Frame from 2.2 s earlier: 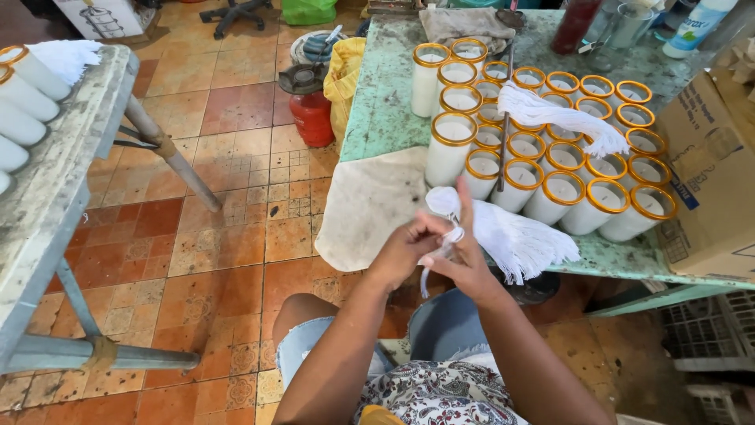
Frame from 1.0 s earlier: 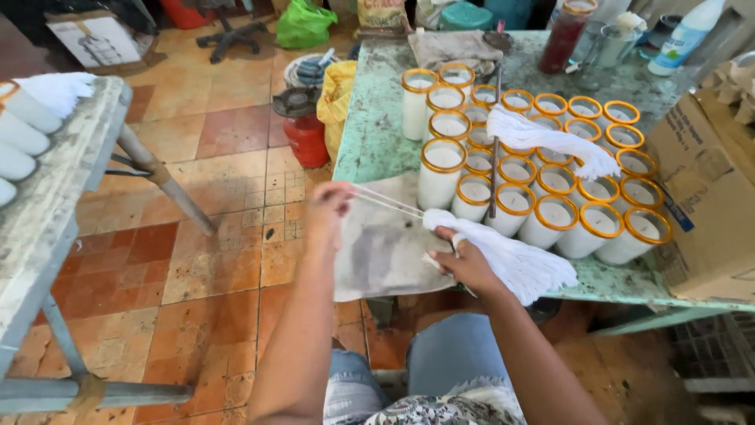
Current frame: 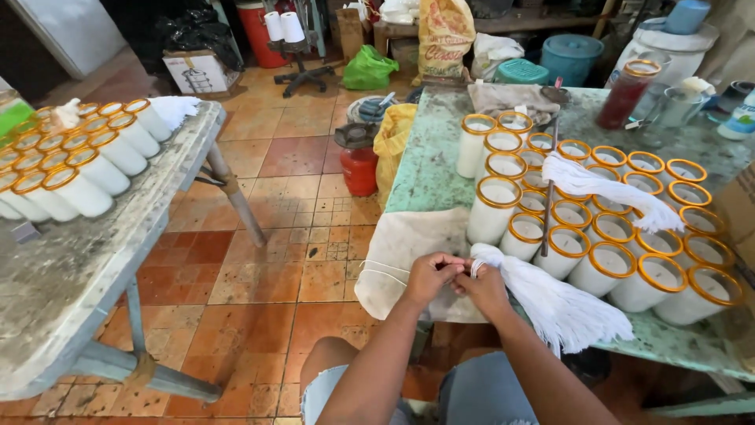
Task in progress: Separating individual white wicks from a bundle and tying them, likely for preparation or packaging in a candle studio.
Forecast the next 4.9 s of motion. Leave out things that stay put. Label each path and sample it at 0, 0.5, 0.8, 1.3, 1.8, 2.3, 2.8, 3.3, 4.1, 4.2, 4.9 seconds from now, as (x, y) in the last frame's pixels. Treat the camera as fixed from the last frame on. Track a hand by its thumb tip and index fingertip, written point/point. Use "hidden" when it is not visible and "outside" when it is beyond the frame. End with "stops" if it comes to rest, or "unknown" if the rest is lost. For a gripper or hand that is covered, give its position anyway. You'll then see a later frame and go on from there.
small bunch of tied white wicks: (475, 269) (479, 275) (484, 282) (490, 306) (485, 301) (485, 304) (504, 317) (479, 276) (456, 326) (461, 316) (479, 298)
single white wick: (387, 272) (388, 277) (395, 277) (443, 274) (427, 289) (430, 289) (425, 266) (391, 289) (390, 288) (449, 278) (461, 275)
left hand: (464, 270)/(466, 262) (456, 266)/(459, 259) (463, 266)/(470, 263) (420, 263)/(427, 261) (399, 263)/(400, 262) (393, 275)/(393, 277) (378, 269)/(375, 270) (451, 265)/(460, 254) (465, 295)/(467, 289) (452, 279)/(454, 275) (459, 277)/(459, 280)
right hand: (453, 279)/(453, 268) (457, 273)/(457, 271) (474, 261)/(473, 264) (516, 262)/(511, 260) (514, 259)/(510, 256) (513, 259)/(509, 257) (533, 273)/(525, 274) (457, 278)/(456, 274) (455, 291)/(450, 288) (453, 283)/(452, 280) (464, 274)/(467, 272)

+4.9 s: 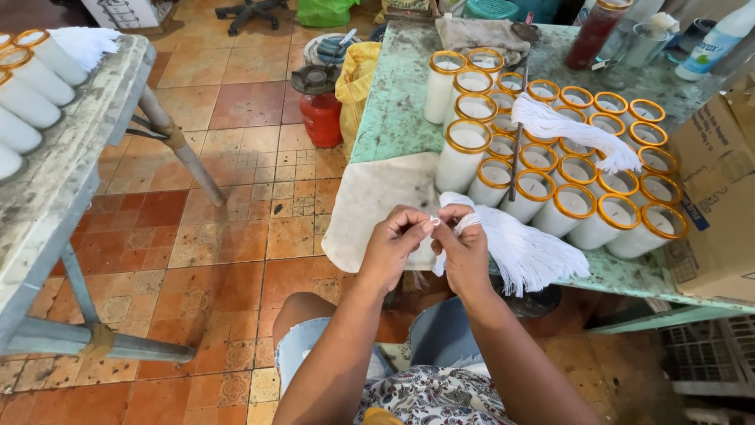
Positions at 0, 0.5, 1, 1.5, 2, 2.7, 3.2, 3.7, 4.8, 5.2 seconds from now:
small bunch of tied white wicks: (451, 242) (449, 245) (445, 249) (574, 236) (468, 235) (469, 227) (449, 243) (449, 248) (478, 272) (480, 274)
single white wick: hidden hidden hidden hidden hidden (395, 177) (355, 211) (433, 223) (412, 230) (420, 230)
left hand: (431, 222)/(431, 225) (432, 223)/(432, 219) (445, 236)/(447, 234) (439, 233)/(440, 230) (441, 214)/(441, 209) (342, 160)/(346, 168) (429, 220)/(431, 216) (445, 226)/(452, 221) (368, 212)/(369, 212) (378, 206)/(376, 206)
right hand: (436, 219)/(439, 217) (463, 209)/(455, 220) (433, 257)/(424, 236) (533, 226)/(534, 216) (449, 244)/(447, 234) (446, 237)/(455, 207) (422, 233)/(429, 209) (429, 233)/(431, 212) (496, 228)/(492, 231) (500, 231)/(496, 233)

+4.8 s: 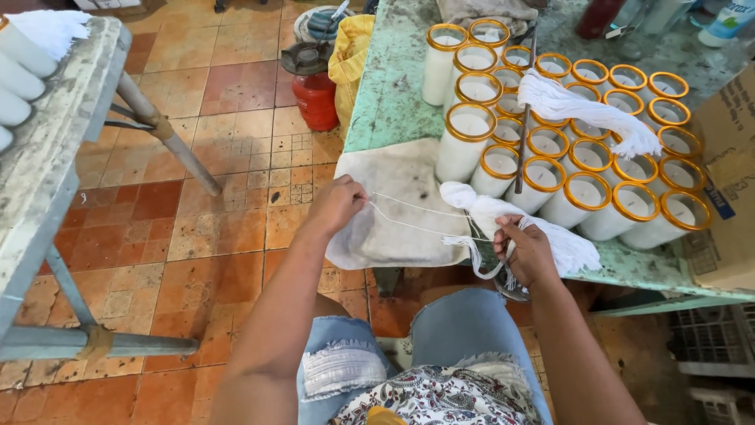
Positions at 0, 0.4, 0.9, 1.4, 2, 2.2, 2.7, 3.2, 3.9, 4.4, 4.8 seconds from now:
small bunch of tied white wicks: (481, 264) (483, 266) (493, 232) (464, 214) (429, 267) (441, 256) (458, 232) (448, 248) (459, 228) (602, 244) (491, 217)
single white wick: (410, 222) (420, 222) (397, 225) (390, 219) (364, 234) (428, 204) (437, 212) (438, 209) hidden hidden hidden
left hand: (363, 205)/(364, 205) (374, 197)/(372, 197) (357, 196)/(359, 191) (425, 214)/(429, 212) (429, 220)/(434, 224) (421, 207)/(420, 205) (431, 213)/(432, 214) (433, 209)/(434, 207) (448, 225)/(454, 226) (439, 216)/(442, 214) (446, 202)/(450, 196)
right hand: (500, 218)/(496, 221) (505, 220)/(500, 223) (474, 230)/(473, 229) (433, 212)/(430, 214) (426, 223)/(424, 221) (432, 213)/(434, 213) (443, 209)/(443, 206) (456, 201)/(449, 208) (434, 238)/(440, 197) (568, 215)/(575, 203) (467, 216)/(468, 198)

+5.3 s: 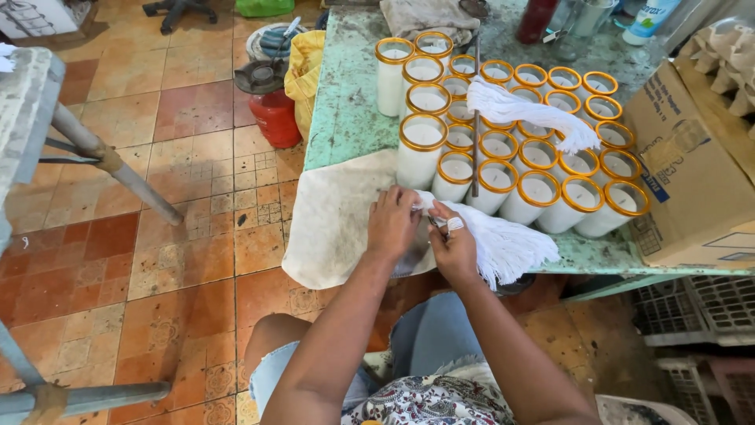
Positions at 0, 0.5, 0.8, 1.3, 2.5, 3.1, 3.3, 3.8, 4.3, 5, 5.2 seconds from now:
small bunch of tied white wicks: (454, 224) (451, 223) (450, 223) (422, 224) (452, 262) (452, 263) (451, 263) (450, 246) (438, 247) (415, 275) (435, 237)
single white wick: hidden hidden (330, 192) (331, 213) (377, 224) (385, 225) (380, 212) (380, 262) (321, 259) (396, 225) (398, 230)
left hand: (418, 213)/(415, 205) (408, 211)/(403, 210) (244, 179)/(238, 181) (388, 217)/(396, 208) (321, 210)/(325, 205) (332, 207)/(335, 209) (330, 207)/(330, 209) (348, 218)/(354, 209) (402, 250)/(402, 245) (392, 227)/(390, 223) (392, 234)/(392, 232)
right hand: (432, 229)/(435, 200) (431, 231)/(436, 198) (428, 232)/(438, 197) (391, 232)/(400, 201) (471, 219)/(467, 221) (470, 219)/(466, 221) (477, 222)/(472, 223) (420, 250)/(422, 244) (404, 241)/(404, 239) (402, 233)/(401, 232) (406, 233)/(404, 232)

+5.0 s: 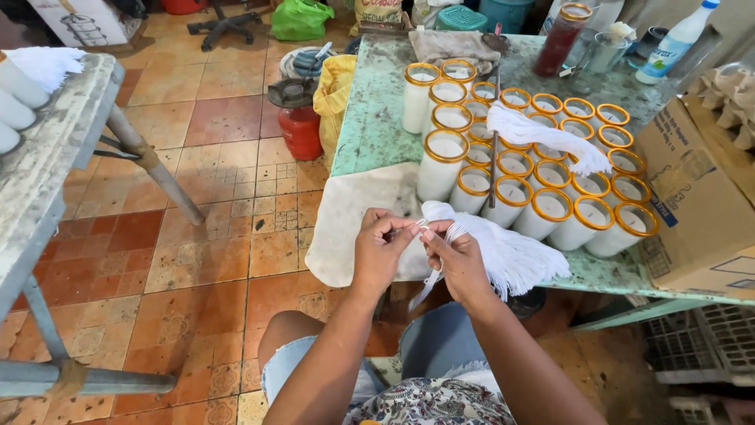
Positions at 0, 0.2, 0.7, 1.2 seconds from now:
small bunch of tied white wicks: (434, 274) (457, 237) (441, 270) (434, 264)
single white wick: (420, 226) (423, 229) (429, 235) (438, 235)
left hand: (417, 226)/(415, 223) (417, 231)/(417, 230) (427, 237)/(425, 237) (426, 239)/(427, 233)
right hand: (424, 233)/(424, 233) (429, 232)/(428, 231) (435, 236)/(432, 235) (461, 222)/(443, 222)

